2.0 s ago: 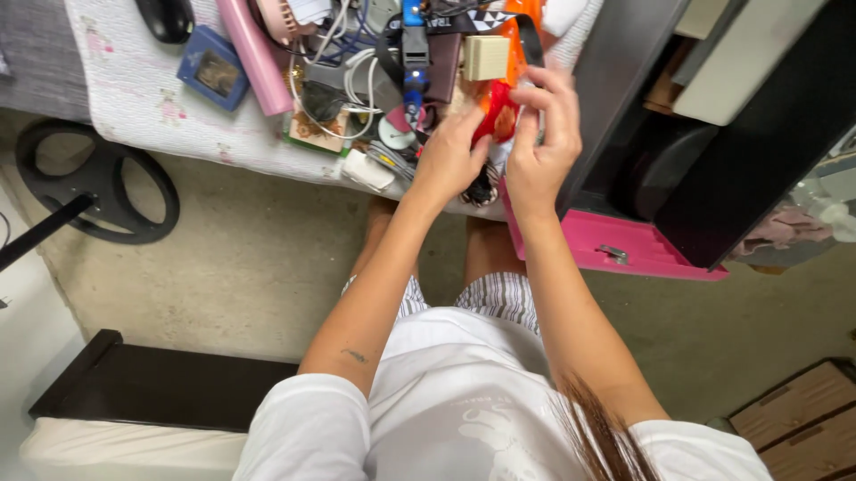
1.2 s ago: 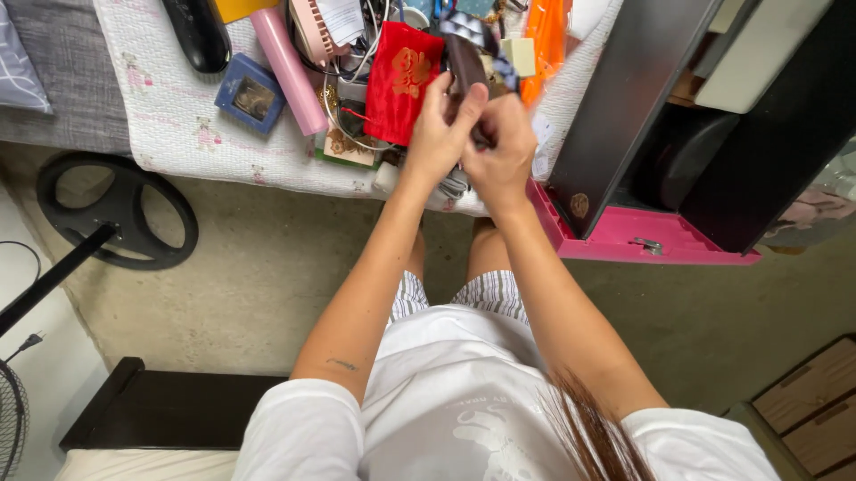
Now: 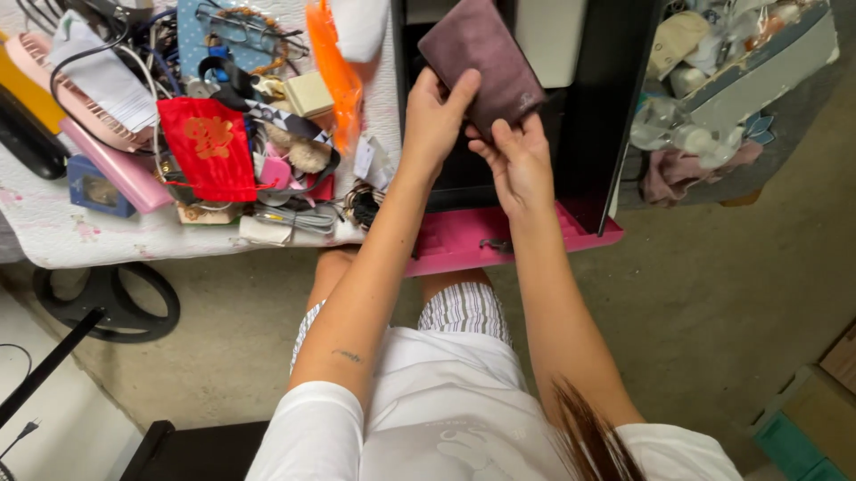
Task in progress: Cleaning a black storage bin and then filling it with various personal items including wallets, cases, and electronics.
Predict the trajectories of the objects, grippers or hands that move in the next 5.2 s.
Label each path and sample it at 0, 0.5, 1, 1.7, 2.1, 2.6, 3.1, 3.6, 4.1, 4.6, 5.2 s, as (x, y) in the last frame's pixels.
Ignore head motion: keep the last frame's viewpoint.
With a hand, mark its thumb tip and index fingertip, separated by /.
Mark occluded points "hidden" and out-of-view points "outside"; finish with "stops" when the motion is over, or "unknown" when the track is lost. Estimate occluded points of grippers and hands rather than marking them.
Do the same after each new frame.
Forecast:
red drawstring pouch with gold print: (207, 148) (207, 148) (207, 148) (207, 148) (207, 148) (207, 148) (207, 148) (207, 148) (218, 151) (246, 194) (268, 181)
dark maroon wallet: (481, 64) (434, 28) (394, 17) (394, 17) (394, 17) hidden hidden hidden hidden hidden hidden
cream plug adapter: (309, 95) (309, 95) (309, 95) (289, 92) (357, 134) (477, 132) (436, 177) (440, 188) stops
left hand: (476, 77)/(471, 59) (428, 55)/(429, 54) (394, 92)/(404, 102) (301, 115)/(274, 75) (336, 125)/(349, 138) (471, 169)/(462, 142) (415, 184)/(420, 177) (345, 196)/(352, 200) (262, 201)/(217, 180) (217, 199)/(220, 188) (179, 166)/(183, 165)
right hand: (503, 116)/(505, 92) (484, 38)/(491, 23) (438, 75)/(434, 77) (326, 121)/(318, 125) (405, 135)/(400, 104) (485, 129)/(487, 113) (442, 182)/(451, 172) (442, 146)/(436, 143) (296, 193)/(293, 176) (241, 200)/(232, 174) (266, 171)/(265, 164)

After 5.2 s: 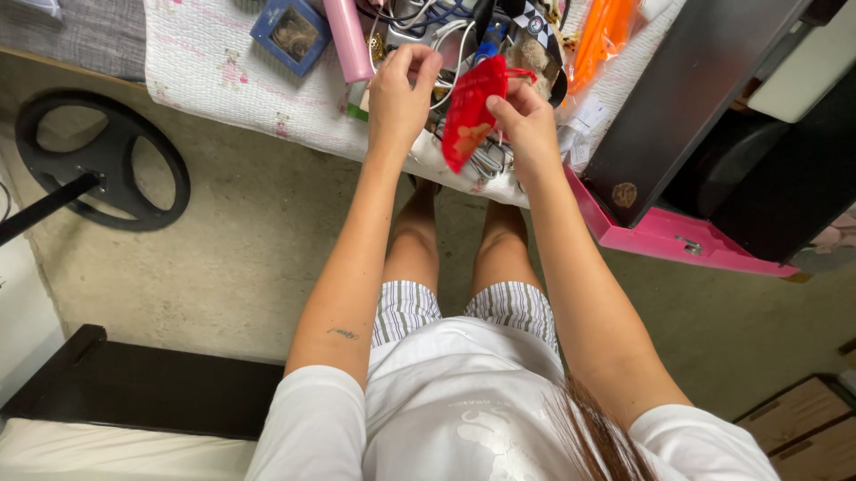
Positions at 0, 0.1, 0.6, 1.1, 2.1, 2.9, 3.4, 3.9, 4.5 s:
red drawstring pouch with gold print: (473, 112) (462, 109) (446, 115) stops
pink portable double fan: outside outside outside outside outside (759, 140) (662, 161) (660, 164) (676, 149)
left hand: (438, 58)/(430, 59) (438, 52)/(430, 51) (416, 23)/outside (415, 7)/outside outside (723, 209)/(711, 90) (661, 172)/(639, 137) (656, 176)/(639, 148) (615, 87)/(608, 81)
right hand: (490, 102)/(490, 94) (485, 91)/(488, 82) (478, 48)/outside (493, 39)/(497, 29) outside (780, 156)/(784, 103) (854, 191)/(836, 175) (810, 184)/(794, 174) (750, 146)/(736, 137)

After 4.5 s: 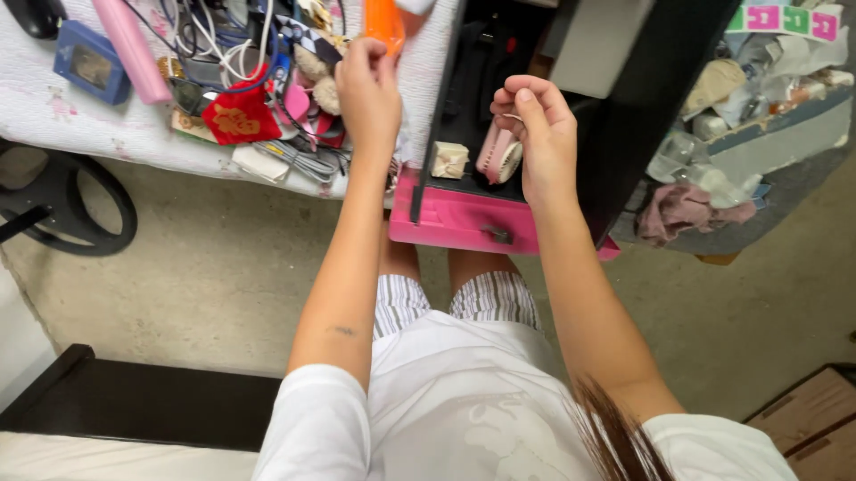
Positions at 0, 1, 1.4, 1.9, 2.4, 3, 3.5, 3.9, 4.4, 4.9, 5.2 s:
clear bag of orange plastic tools: (384, 24) (403, 57) (404, 47) (348, 18) outside outside (407, 32) (518, 73) (563, 155) (545, 171) (546, 165)
orange plastic pry tool: hidden hidden hidden hidden outside outside outside (577, 4) (626, 106) (607, 125) (576, 132)
left hand: (393, 53)/(383, 47) (406, 97)/(404, 64) (402, 105)/(398, 75) (357, 40)/(355, 20) (341, 19)/outside (330, 16)/outside (402, 65)/(405, 32) (511, 116)/(515, 81) (555, 169)/(565, 128) (562, 164)/(565, 134) (549, 129)/(556, 124)
right hand: (527, 89)/(515, 82) (475, 65)/(468, 48) (428, 44)/(434, 11) outside outside outside outside outside (672, 68)/(648, 70) (623, 111)/(620, 97) (596, 132)/(599, 109)

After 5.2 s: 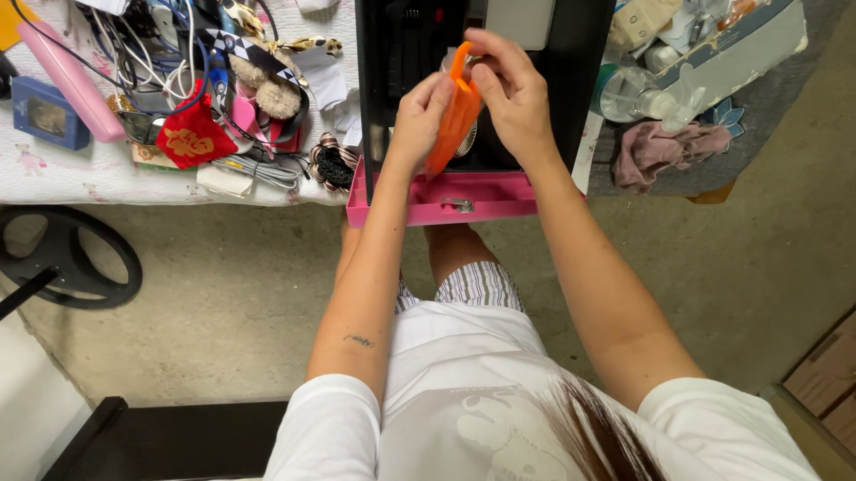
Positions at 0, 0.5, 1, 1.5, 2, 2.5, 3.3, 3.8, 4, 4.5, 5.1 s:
clear bag of orange plastic tools: (452, 120) (424, 101) (435, 90) (436, 62) stops
beige plush keychain: (267, 88) (267, 88) (267, 88) (267, 88) (267, 88) (300, 80) (324, 104) (509, 113) (466, 112) (400, 103) (398, 144)
striped satin scrunchie: (332, 163) (332, 163) (332, 163) (332, 163) (332, 163) (332, 163) (332, 163) (332, 163) (332, 163) (332, 163) (349, 169)
left hand: (451, 85)/(461, 80) (424, 53)/(419, 42) (429, 79)/(421, 74) (435, 97)/(417, 71) (254, 121)/(252, 121) (194, 110)/(169, 86) (280, 113)/(261, 56) (436, 116)/(437, 110) (445, 152)/(434, 133) (405, 143)/(400, 134) (350, 186)/(328, 154)
right hand: (477, 69)/(472, 44) (499, 80)/(504, 57) (480, 110)/(474, 101) (464, 102)/(461, 85) (282, 131)/(270, 120) (291, 100)/(292, 72) (324, 109)/(326, 58) (535, 96)/(506, 81) (492, 98)/(481, 85) (411, 131)/(405, 118) (394, 100)/(390, 93)

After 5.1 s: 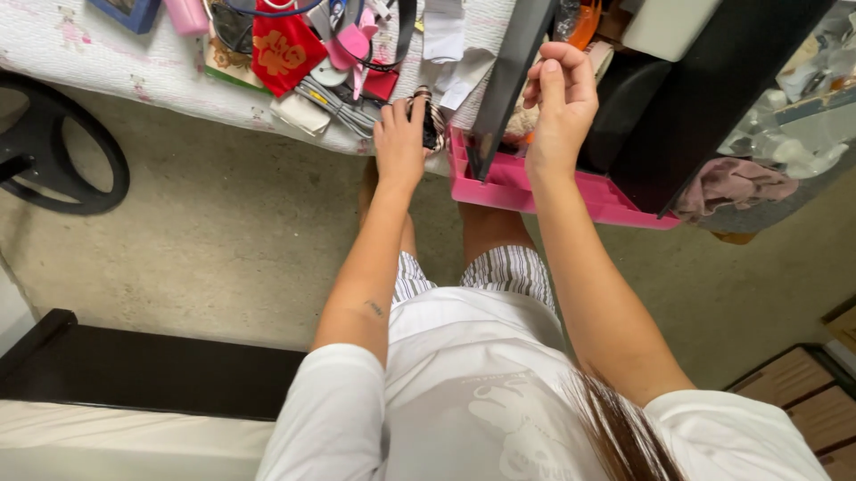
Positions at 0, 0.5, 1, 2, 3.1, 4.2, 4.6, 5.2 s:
striped satin scrunchie: (427, 123) (441, 92) (592, 93) (526, 112) (518, 140) stops
crumpled white paper receipts: (452, 53) (452, 53) (452, 53) (452, 53) (476, 24) (600, 59) (668, 63) outside
small white paper slip: hidden hidden hidden hidden hidden (478, 31) (607, 49) hidden
left hand: (427, 141)/(418, 101) (426, 83)/(442, 76) (528, 72)/(531, 66) (519, 83)/(506, 76) outside (467, 27)/(454, 29) (589, 37)/(575, 34) (787, 90)/(771, 100)
right hand: (552, 60)/(548, 52) (528, 73)/(530, 51) (594, 103)/(598, 92) (521, 111)/(535, 81) (545, 13)/outside (614, 63)/(593, 64) (671, 78)/(664, 57) outside

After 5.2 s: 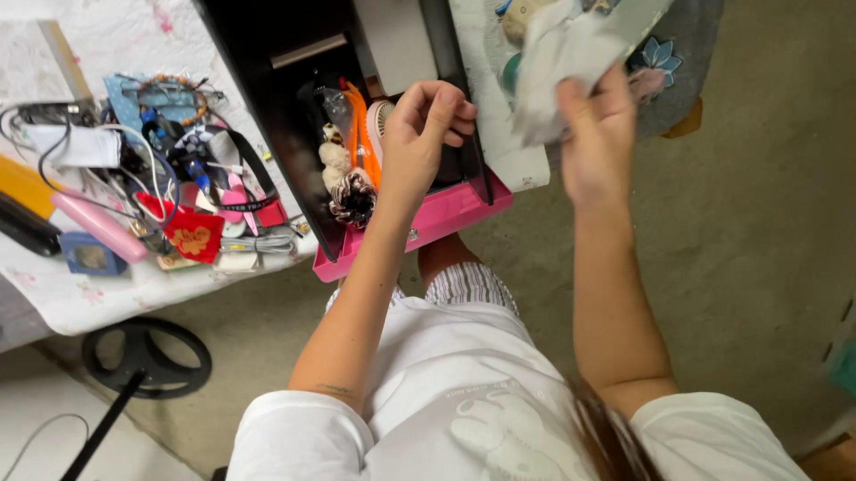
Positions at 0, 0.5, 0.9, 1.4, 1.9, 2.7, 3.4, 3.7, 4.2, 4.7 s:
crumpled white paper receipts: (568, 64) (641, 16) outside stops
white patterned square box: (60, 60) (60, 60) (60, 60) hidden hidden (77, 87) outside (235, 80) (314, 26) (296, 24)
left hand: (446, 94)/(456, 100) (593, 10)/(588, 18) (568, 10)/(564, 18) (317, 103)/(324, 110) (148, 169)/(132, 167) (67, 172)/(34, 172) (36, 153)/(37, 128) (276, 110)/(259, 87) (327, 58)/(322, 55) (330, 52)/(333, 54)
right hand: (560, 88)/(567, 54) (653, 17)/(663, 4) outside (344, 104)/(333, 97) (176, 120)/(159, 95) (101, 58)/(124, 48) (105, 102)/(112, 71) (329, 95)/(331, 75) (377, 31)/(376, 31) (346, 3)/outside

